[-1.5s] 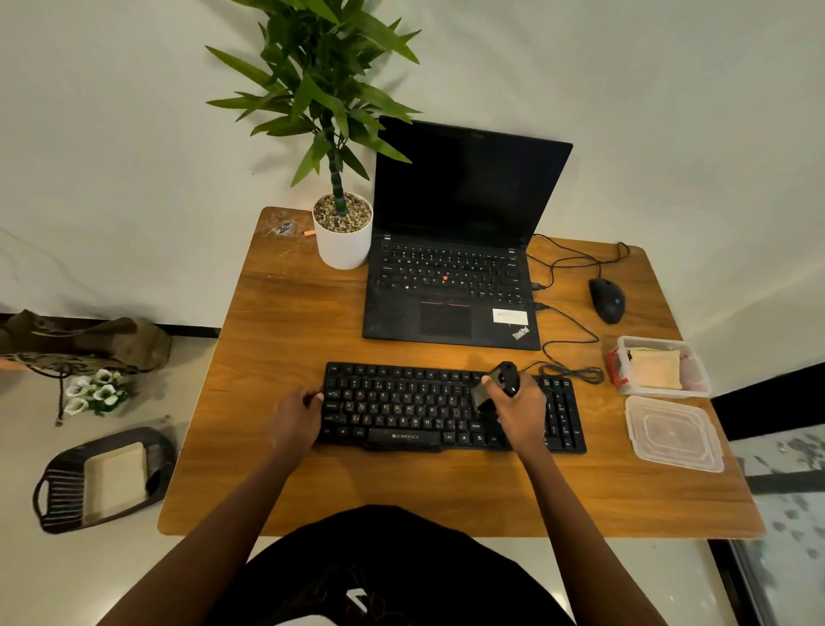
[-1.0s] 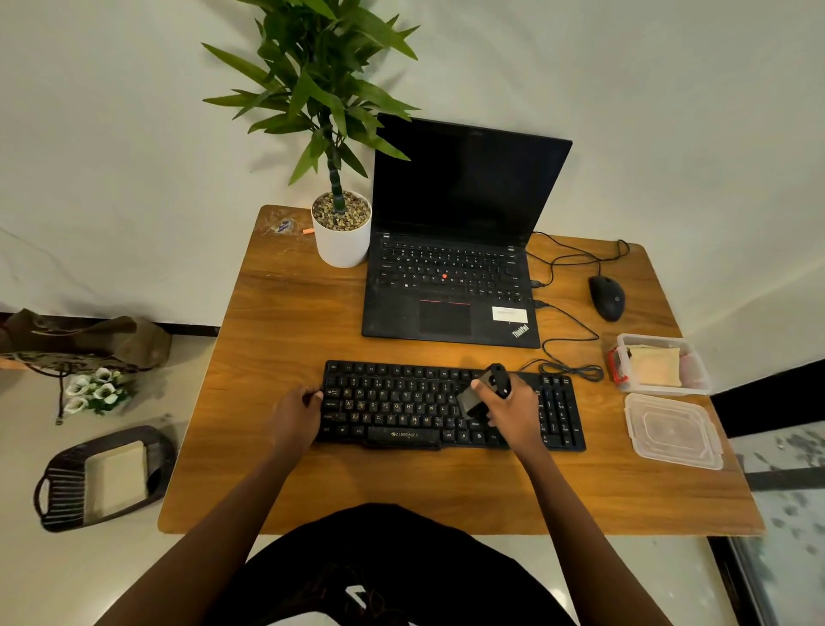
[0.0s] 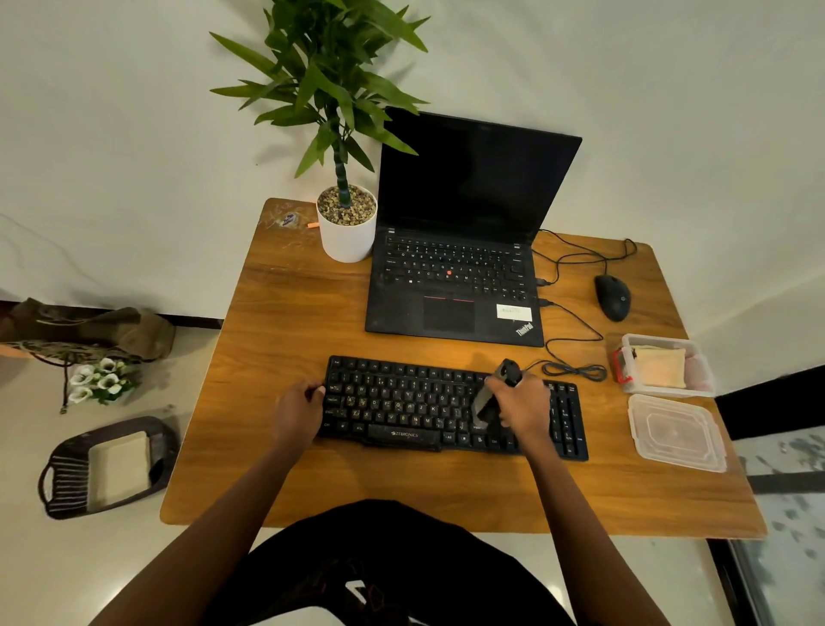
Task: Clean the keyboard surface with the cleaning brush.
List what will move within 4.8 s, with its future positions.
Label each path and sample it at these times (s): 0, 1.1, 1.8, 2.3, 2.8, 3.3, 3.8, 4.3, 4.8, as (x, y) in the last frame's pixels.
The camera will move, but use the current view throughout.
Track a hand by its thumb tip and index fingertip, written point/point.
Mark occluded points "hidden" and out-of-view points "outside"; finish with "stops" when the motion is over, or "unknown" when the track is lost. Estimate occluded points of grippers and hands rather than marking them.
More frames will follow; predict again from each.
black and grey cleaning brush: (495, 392) (558, 408) (491, 391) (487, 398) (493, 394) (487, 397) (480, 409) (494, 387) (479, 381)
left hand: (317, 387)/(316, 382) (320, 386)/(317, 389) (439, 441)/(446, 354) (440, 441)/(446, 350) (439, 440)/(446, 349) (437, 440)/(445, 350) (438, 440)/(444, 350) (437, 439)/(441, 349) (437, 440)/(437, 349)
right hand: (488, 379)/(494, 391) (565, 399)/(569, 404) (484, 380)/(494, 382) (478, 391)/(487, 392) (490, 383)/(494, 385) (484, 380)/(489, 382) (477, 395)/(481, 402) (487, 376)/(495, 377) (473, 369)/(484, 375)

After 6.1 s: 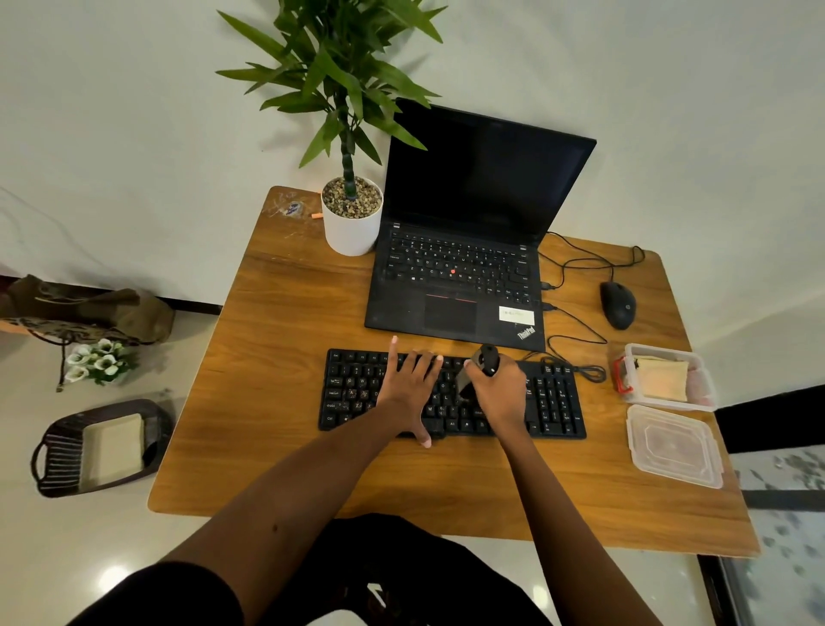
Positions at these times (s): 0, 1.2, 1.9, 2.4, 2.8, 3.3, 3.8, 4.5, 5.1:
black and grey cleaning brush: (477, 372) (483, 393) (484, 361) (468, 367) (469, 366) (458, 358) (448, 363) (466, 381) (474, 396)
left hand: (432, 440)/(435, 348) (431, 440)/(436, 349) (427, 441)/(441, 352) (416, 439)/(427, 347) (416, 440)/(428, 346) (417, 439)/(420, 344) stops
right hand: (469, 362)/(471, 371) (480, 380)/(489, 380) (479, 351)/(483, 358) (462, 356)/(467, 362) (460, 357)/(466, 361) (452, 344)/(456, 351) (436, 357)/(443, 361) (458, 370)/(464, 374) (469, 383)/(478, 385)

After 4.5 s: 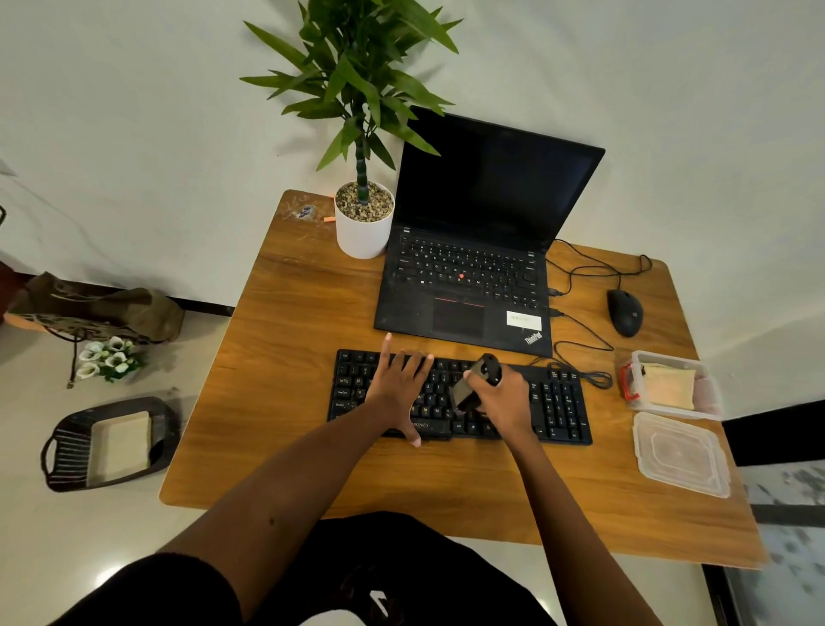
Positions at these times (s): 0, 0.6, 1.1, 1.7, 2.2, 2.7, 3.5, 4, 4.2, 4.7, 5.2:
black and grey cleaning brush: (474, 383) (482, 398) (468, 427) (476, 423) (457, 400) (468, 365) (459, 358) (453, 357) (442, 365) (443, 370) (455, 361)
left hand: (425, 440)/(428, 346) (424, 441)/(427, 346) (424, 441)/(429, 348) (423, 441)/(429, 350) (423, 440)/(428, 348) (406, 431)/(407, 339) (332, 368)/(336, 370) (335, 361)/(334, 363) stops
right hand: (467, 372)/(472, 376) (477, 385)/(486, 387) (460, 414)/(467, 416) (468, 409)/(475, 417) (448, 386)/(456, 391) (457, 357)/(465, 362) (447, 348)/(459, 351) (443, 348)/(454, 349) (436, 353)/(444, 354) (435, 360)/(441, 363) (449, 353)/(455, 360)

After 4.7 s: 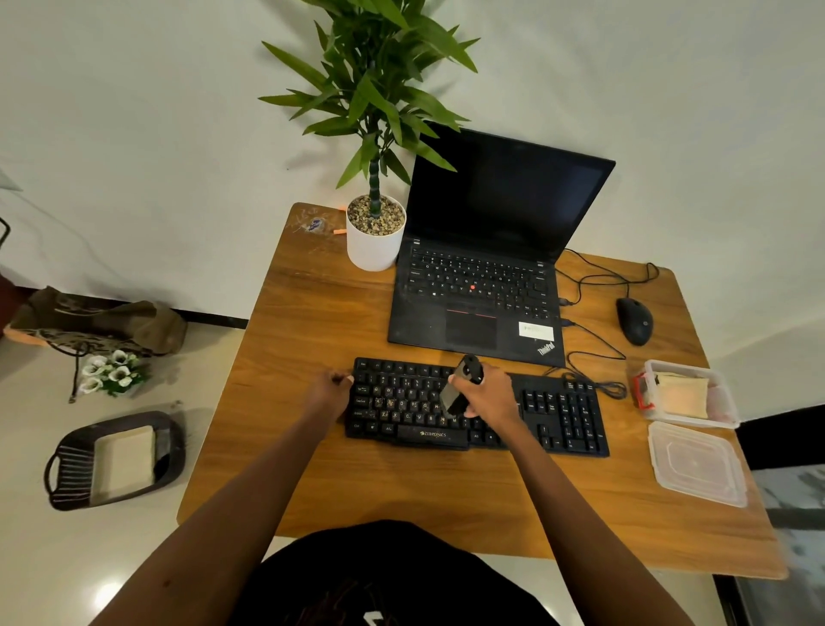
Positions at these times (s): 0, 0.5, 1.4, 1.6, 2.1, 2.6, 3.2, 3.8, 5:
black and grey cleaning brush: (462, 385) (474, 375) (460, 409) (472, 405) (476, 403) (467, 416) (460, 401) (460, 390) (460, 374)
right hand: (453, 374)/(460, 378) (467, 367)/(474, 374) (453, 399)/(464, 399) (465, 391)/(476, 396) (477, 389)/(483, 395) (469, 401)/(474, 412) (461, 386)/(467, 395) (460, 377)/(462, 382) (459, 360)/(466, 366)

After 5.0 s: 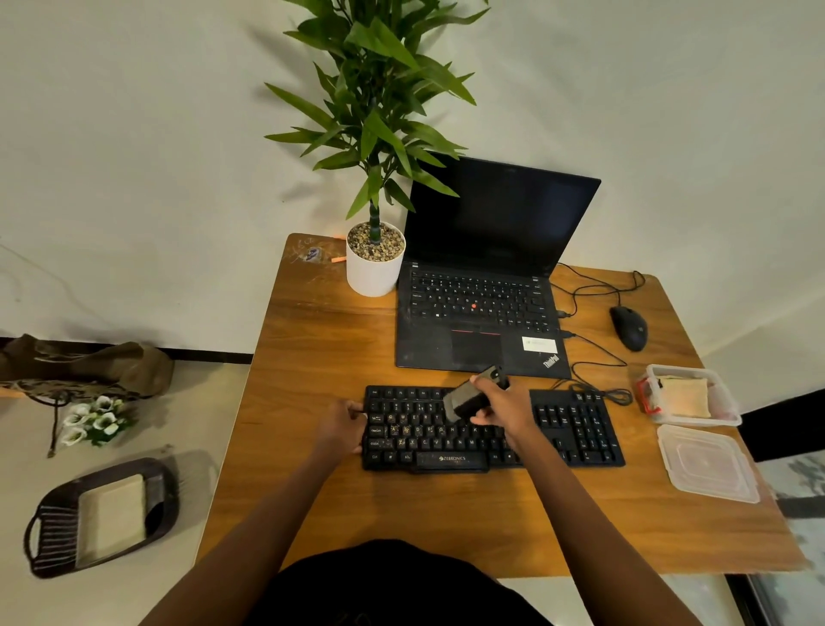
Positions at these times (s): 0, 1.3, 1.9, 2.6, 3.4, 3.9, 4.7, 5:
black and grey cleaning brush: (474, 394) (473, 417) (480, 428) (465, 401) (480, 419) (498, 446) (434, 456) (496, 454)
right hand: (472, 380)/(480, 385) (471, 406)/(477, 408) (476, 416)/(484, 419) (454, 395)/(459, 402) (477, 406)/(485, 411) (490, 436)/(501, 442) (424, 447)/(433, 444) (493, 440)/(502, 440)

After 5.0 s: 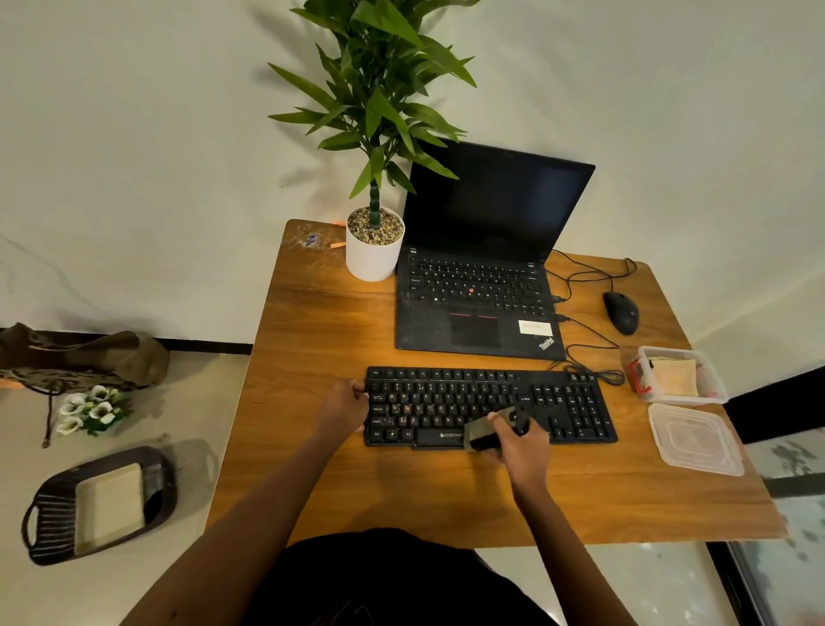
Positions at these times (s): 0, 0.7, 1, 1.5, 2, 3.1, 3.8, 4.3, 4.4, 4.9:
black and grey cleaning brush: (495, 428) (477, 448) (449, 446) (474, 396) (460, 397) (459, 410) (474, 380) (458, 381) (464, 370) (462, 367)
right hand: (493, 415)/(501, 416) (473, 441)/(478, 440) (448, 438)/(452, 437) (466, 388)/(475, 391) (454, 389)/(462, 391) (455, 397)/(465, 402) (467, 371)/(475, 374) (451, 371)/(458, 371) (456, 364)/(463, 365) (457, 357)/(467, 359)

